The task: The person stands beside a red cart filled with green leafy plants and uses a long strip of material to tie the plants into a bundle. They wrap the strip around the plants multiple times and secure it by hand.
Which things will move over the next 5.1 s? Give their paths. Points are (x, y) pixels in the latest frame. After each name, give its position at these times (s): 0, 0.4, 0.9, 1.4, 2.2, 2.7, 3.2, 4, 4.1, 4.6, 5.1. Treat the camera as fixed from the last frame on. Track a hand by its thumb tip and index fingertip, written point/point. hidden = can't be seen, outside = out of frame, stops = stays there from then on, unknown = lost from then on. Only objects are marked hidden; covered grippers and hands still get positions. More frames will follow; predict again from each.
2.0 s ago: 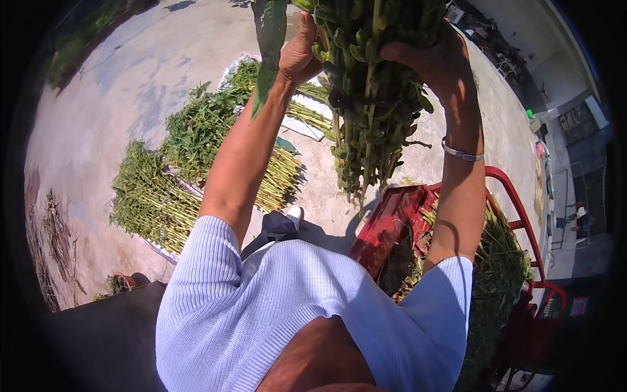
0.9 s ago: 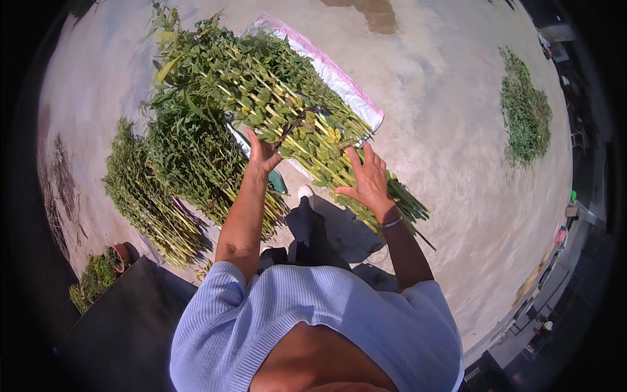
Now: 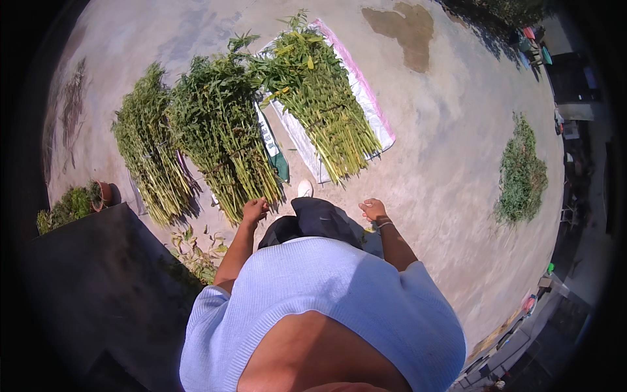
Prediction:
left hand: (264, 196)/(264, 203) (247, 235)/(248, 240) (277, 293)/(281, 294) (299, 297)/(301, 298) (265, 322)/(269, 320) (248, 377)/(244, 376) (207, 382)/(207, 385) outside outside outside outside
right hand: (359, 205)/(363, 204) (352, 223)/(356, 218) (368, 188)/(371, 184) (384, 203)/(389, 203) (223, 235)/(226, 230) (173, 269)/(172, 266) (145, 287)/(140, 286) (155, 331)/(154, 330) (159, 337)/(157, 335) (205, 385)/(205, 383) outside

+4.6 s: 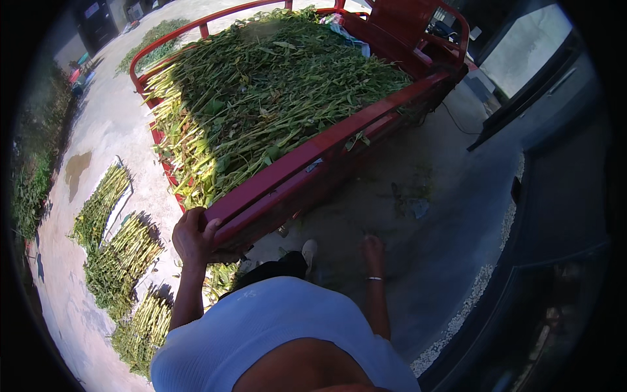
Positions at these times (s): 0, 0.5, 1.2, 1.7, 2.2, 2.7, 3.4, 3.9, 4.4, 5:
brown cloth strip: hidden hidden hidden hidden (429, 81) (419, 59) (419, 50) (439, 68) stops
brown cloth strip: hidden hidden hidden hidden hidden hidden hidden hidden (425, 66) (432, 52)
left hand: (221, 218)/(204, 211) (165, 226)/(163, 229) (384, 57)/(380, 53) (417, 64)/(414, 65) (426, 83)/(423, 81) (405, 56)/(404, 60) (390, 43)/(385, 46) (416, 65)/(414, 67) (423, 69)/(424, 67) (422, 41)/(426, 44)
right hand: (366, 239)/(364, 239) (448, 101)/(447, 100) (441, 73)/(441, 68) (446, 65)/(445, 61) (448, 64)/(447, 61) (445, 65)/(444, 62) (442, 61)/(443, 63) (448, 58)/(446, 58) (450, 59)/(447, 58) (440, 65)/(442, 63)

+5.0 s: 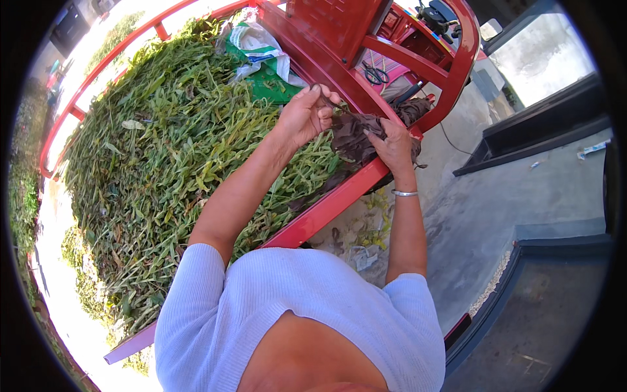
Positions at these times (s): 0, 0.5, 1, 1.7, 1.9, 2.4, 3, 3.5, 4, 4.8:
brown cloth strip: (341, 111) (126, 126) (115, 265) (123, 349) (130, 372) (105, 368) (99, 327) (95, 322) (85, 299) (81, 255)
left hand: (317, 85)/(328, 91) (57, 174)/(58, 178) (91, 303)/(96, 300) (146, 374)/(149, 367) (130, 387)/(141, 385) (103, 381)/(113, 383) (95, 331)/(94, 327) (87, 320)/(86, 319) (71, 281)/(73, 283) (68, 210)/(70, 210)
right hand: (367, 133)/(377, 125) (369, 125)/(374, 119) (369, 123)/(388, 108) (155, 356)/(133, 350) (138, 362)/(135, 361) (105, 337)/(106, 335) (114, 317)/(114, 315) (115, 321)/(122, 321) (117, 321)/(124, 322) (124, 316)/(128, 321)

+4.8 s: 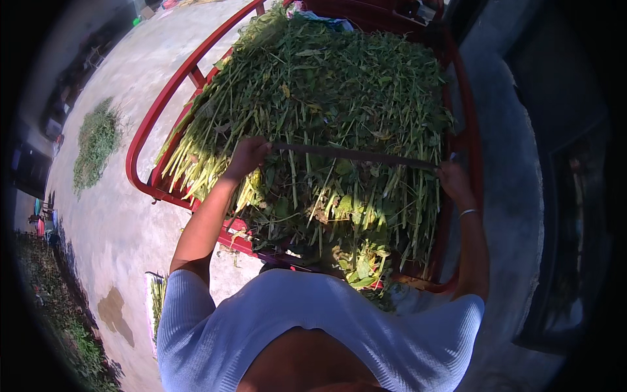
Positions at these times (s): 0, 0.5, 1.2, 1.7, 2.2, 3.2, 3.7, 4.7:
brown cloth strip: (353, 155) (319, 110) (376, 107) stops
handful of green sesame stalks: hidden hidden (312, 103) (312, 103) (312, 103) (263, 126) (265, 132) (268, 129)
left hand: (270, 147)/(267, 152) (252, 90)/(251, 96) (309, 91)/(311, 93) (317, 120)/(317, 105) (280, 186)/(276, 172) (269, 158)/(278, 166) (271, 169)/(282, 174) (283, 154)/(280, 158)
right hand: (437, 169)/(442, 172) (403, 141)/(408, 148) (453, 135)/(452, 137) (441, 150)/(443, 142) (297, 177)/(309, 159) (286, 185)/(290, 173) (289, 197)/(294, 187) (283, 182)/(284, 182)

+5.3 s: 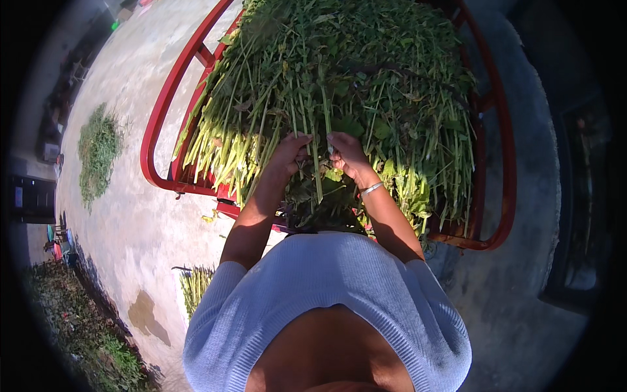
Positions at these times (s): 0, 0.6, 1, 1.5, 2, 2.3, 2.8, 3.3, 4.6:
handful of green sesame stalks: (313, 106) (318, 114) (319, 113) (318, 111) (317, 115) (318, 110) (333, 95) (324, 103) (333, 78)
left hand: (309, 136)/(304, 137) (315, 139)/(318, 140) (314, 144)/(318, 143) (321, 143)/(317, 141) (317, 167)/(320, 171) (327, 162)/(334, 172) (297, 106)/(279, 98) (325, 158)/(331, 163) (323, 96)/(316, 92)
right hand: (332, 136)/(327, 140) (327, 185)/(322, 190) (334, 155)/(331, 164) (329, 174)/(328, 181) (326, 168)/(326, 176) (331, 167)/(324, 169) (357, 163)/(357, 168) (347, 158)/(348, 166) (369, 138)/(361, 139)

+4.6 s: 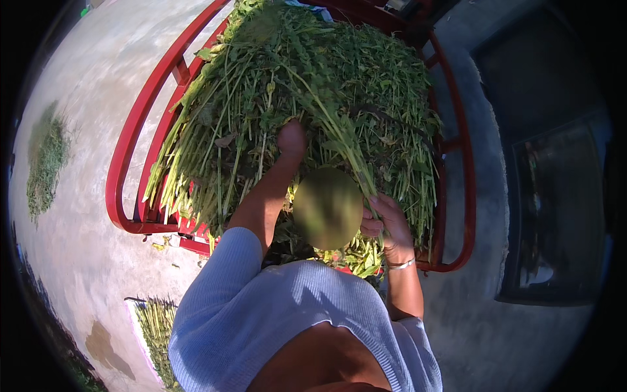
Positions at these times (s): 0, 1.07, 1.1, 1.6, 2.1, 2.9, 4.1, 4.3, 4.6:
handful of green sesame stalks: (335, 127) (334, 150) (338, 151) (340, 146) (346, 150) (328, 161) (365, 152) (357, 157) (354, 160)
leafy weed sprig: hidden hidden hidden hidden (307, 227) (302, 121) (234, 234) (231, 261) hidden
left hand: (301, 131)/(294, 127) (345, 240)/(339, 224) (342, 233)/(334, 215) (345, 163)/(351, 158) (316, 219)/(318, 221) (313, 120)/(297, 106) (228, 213)/(229, 219) (235, 242)/(231, 243) (256, 256)/(244, 225)
right hand: (374, 197)/(367, 197) (349, 212)/(347, 206) (353, 211)/(350, 206) (364, 214)/(356, 201) (361, 216)/(359, 205) (345, 230)/(352, 218) (393, 226)/(391, 215) (386, 226)/(384, 219) (377, 227)/(374, 219)

